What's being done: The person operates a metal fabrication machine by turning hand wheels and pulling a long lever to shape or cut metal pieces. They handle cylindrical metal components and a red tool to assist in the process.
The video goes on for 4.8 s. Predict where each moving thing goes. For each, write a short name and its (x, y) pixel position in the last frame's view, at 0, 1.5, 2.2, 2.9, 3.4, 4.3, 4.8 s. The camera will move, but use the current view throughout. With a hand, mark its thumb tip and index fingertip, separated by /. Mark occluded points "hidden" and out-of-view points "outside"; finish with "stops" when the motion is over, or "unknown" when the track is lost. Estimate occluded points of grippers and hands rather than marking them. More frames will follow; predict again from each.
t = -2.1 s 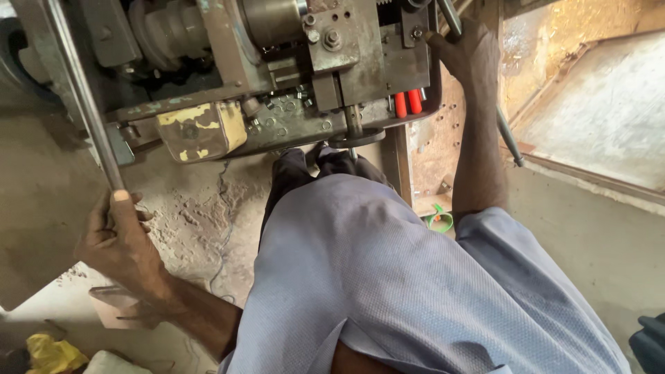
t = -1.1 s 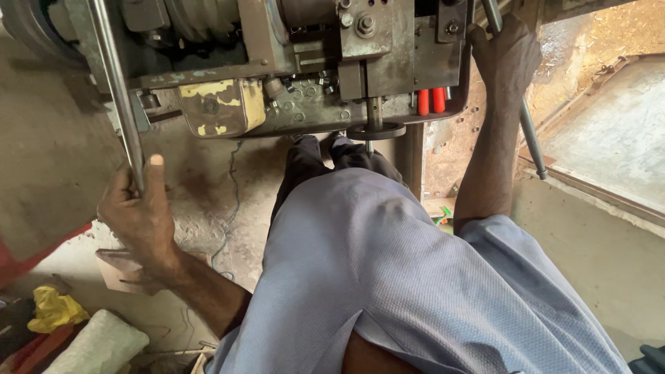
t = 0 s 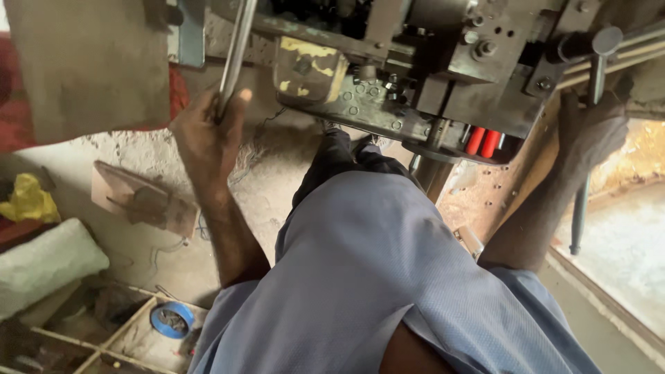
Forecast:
long shiny steel lever: (239, 44) (213, 33) (212, 2) outside stops
black hand wheel: (431, 153) (431, 153) (431, 153) (430, 168) (431, 165) (433, 154) (434, 159)
left hand: (246, 94)/(231, 96) (153, 91)/(152, 90) (89, 105)/(99, 90) (52, 89)/(73, 93) (48, 80)/(60, 74) (50, 94)/(62, 83) (51, 83)/(64, 74)
right hand: (570, 90)/(591, 96) (581, 104)/(595, 114) (502, 171)/(506, 168) (400, 156)/(403, 163) (419, 164)/(417, 165) (460, 167)/(434, 172) (480, 177)/(450, 194)

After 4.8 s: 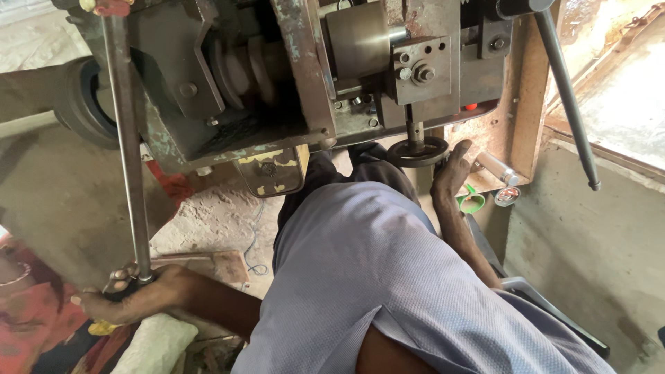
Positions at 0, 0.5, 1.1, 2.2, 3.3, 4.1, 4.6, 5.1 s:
long shiny steel lever: (129, 143) (126, 146) (128, 146) (152, 152) (127, 145) (128, 147) (129, 143) (140, 148)
left hand: (84, 304)/(87, 287) (83, 302)/(97, 293) (88, 300)/(87, 282) (126, 291)/(140, 285) (84, 298)/(92, 289) (87, 299)/(97, 288) (84, 297)/(94, 288) (155, 269)/(125, 291)
right hand: (470, 142)/(449, 167) (468, 140)/(443, 168) (437, 157)/(432, 154) (403, 156)/(403, 152) (412, 163)/(408, 165) (467, 139)/(444, 169) (424, 153)/(419, 150) (418, 153)/(418, 144)

